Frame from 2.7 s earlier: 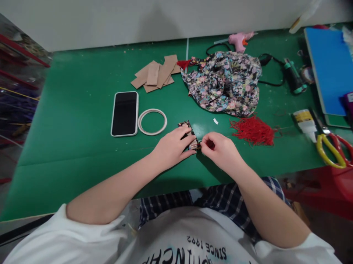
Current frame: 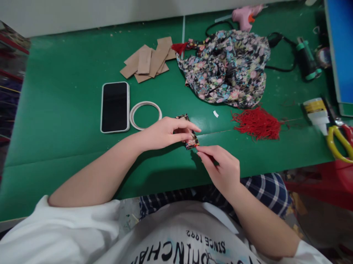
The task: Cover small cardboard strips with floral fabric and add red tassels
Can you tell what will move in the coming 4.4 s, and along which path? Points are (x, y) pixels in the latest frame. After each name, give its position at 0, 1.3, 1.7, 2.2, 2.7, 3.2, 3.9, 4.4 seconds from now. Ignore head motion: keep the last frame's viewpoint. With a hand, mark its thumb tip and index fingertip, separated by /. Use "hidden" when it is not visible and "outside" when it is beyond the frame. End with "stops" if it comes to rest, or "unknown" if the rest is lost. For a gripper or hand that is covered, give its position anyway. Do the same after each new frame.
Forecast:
red tassel: (203, 152) (201, 152) (201, 152) (200, 152) (199, 153) (198, 153) stops
left hand: (191, 136)/(200, 132) (189, 136)/(193, 139) (189, 134)/(191, 134) (190, 133)/(189, 134) (185, 140)/(196, 134) (183, 149)/(194, 135) stops

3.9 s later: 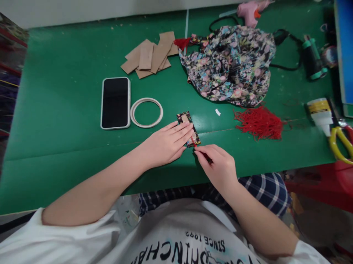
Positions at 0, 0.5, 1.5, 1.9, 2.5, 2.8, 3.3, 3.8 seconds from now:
right hand: (200, 152)/(194, 150) (199, 155)/(194, 153) (200, 154)/(196, 148) (200, 154)/(196, 149) (200, 154)/(195, 150) (201, 153)/(197, 150) (203, 145)/(192, 140) (202, 145)/(191, 138)

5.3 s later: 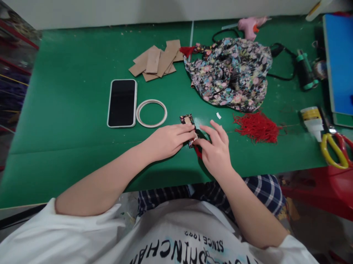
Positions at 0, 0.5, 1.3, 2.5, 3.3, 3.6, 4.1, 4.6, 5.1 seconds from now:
left hand: (185, 140)/(195, 135) (187, 140)/(194, 135) (182, 138)/(193, 134) (185, 138)/(194, 135) (190, 146)/(198, 143) (190, 146)/(199, 143) (190, 146)/(199, 144) (185, 138)/(194, 137) (187, 139)/(193, 138)
right hand: (202, 140)/(195, 141) (201, 140)/(194, 141) (202, 139)/(194, 136) (203, 141)/(195, 143) (196, 155)/(204, 154) (202, 155)/(206, 161) (199, 158)/(206, 164) (197, 150)/(201, 153) (198, 143)/(201, 144)

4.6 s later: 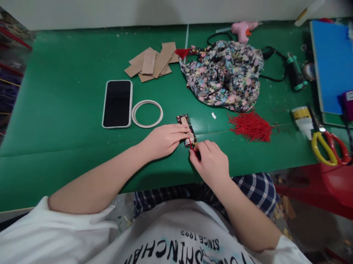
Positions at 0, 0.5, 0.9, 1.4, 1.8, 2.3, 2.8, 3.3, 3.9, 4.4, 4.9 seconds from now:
red tassel: (195, 150) (197, 152) (198, 145) (198, 138) (200, 140) (206, 139) (207, 140) (202, 147) stops
left hand: (181, 138)/(190, 137) (182, 139)/(189, 138) (181, 138)/(190, 137) (181, 138)/(191, 137) (196, 144)/(204, 119) (201, 140)/(201, 141) (198, 133)/(196, 135) (188, 113)/(193, 106) (195, 139)/(199, 137) (195, 134)/(197, 134) (199, 138)/(196, 138)
right hand: (193, 150)/(196, 153) (193, 143)/(196, 144) (195, 135)/(198, 135) (199, 131)/(205, 131) (202, 136)/(207, 135) (209, 134)/(214, 134) (208, 139)/(212, 139) (203, 144)/(203, 143) (205, 145)/(205, 145) (200, 149)/(197, 147) (198, 151)/(205, 146)

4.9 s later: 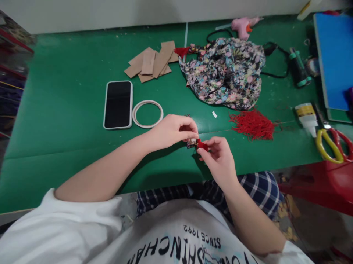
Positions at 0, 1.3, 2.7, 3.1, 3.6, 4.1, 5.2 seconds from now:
red tassel: (202, 146) (203, 153) (199, 153) (198, 153) (198, 154) (198, 153) (202, 157)
left hand: (199, 137)/(197, 137) (197, 136)/(193, 137) (191, 134)/(193, 137) (192, 135)/(194, 136) (192, 136)/(194, 137) (193, 135)/(194, 138) (200, 149)/(205, 153)
right hand: (199, 150)/(206, 145) (202, 152)/(196, 150) (198, 153)/(194, 152) (198, 153)/(194, 153) (199, 154)/(194, 154) (199, 153)/(195, 154) (209, 164)/(201, 160)

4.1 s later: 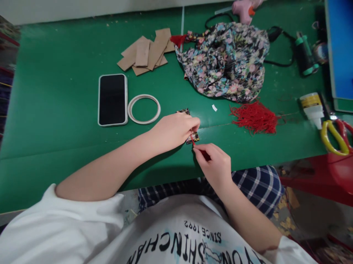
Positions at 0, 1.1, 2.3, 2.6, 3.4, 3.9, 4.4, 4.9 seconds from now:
left hand: (192, 130)/(193, 133) (199, 145)/(205, 148) (201, 143)/(202, 147) (196, 135)/(195, 138) (191, 129)/(192, 132) (190, 130)/(190, 132) (190, 130)/(186, 133) (191, 130)/(184, 133)
right hand: (198, 149)/(194, 150) (209, 159)/(201, 156) (194, 153)/(191, 144) (199, 153)/(193, 142) (200, 150)/(195, 147) (198, 151)/(193, 148) stops

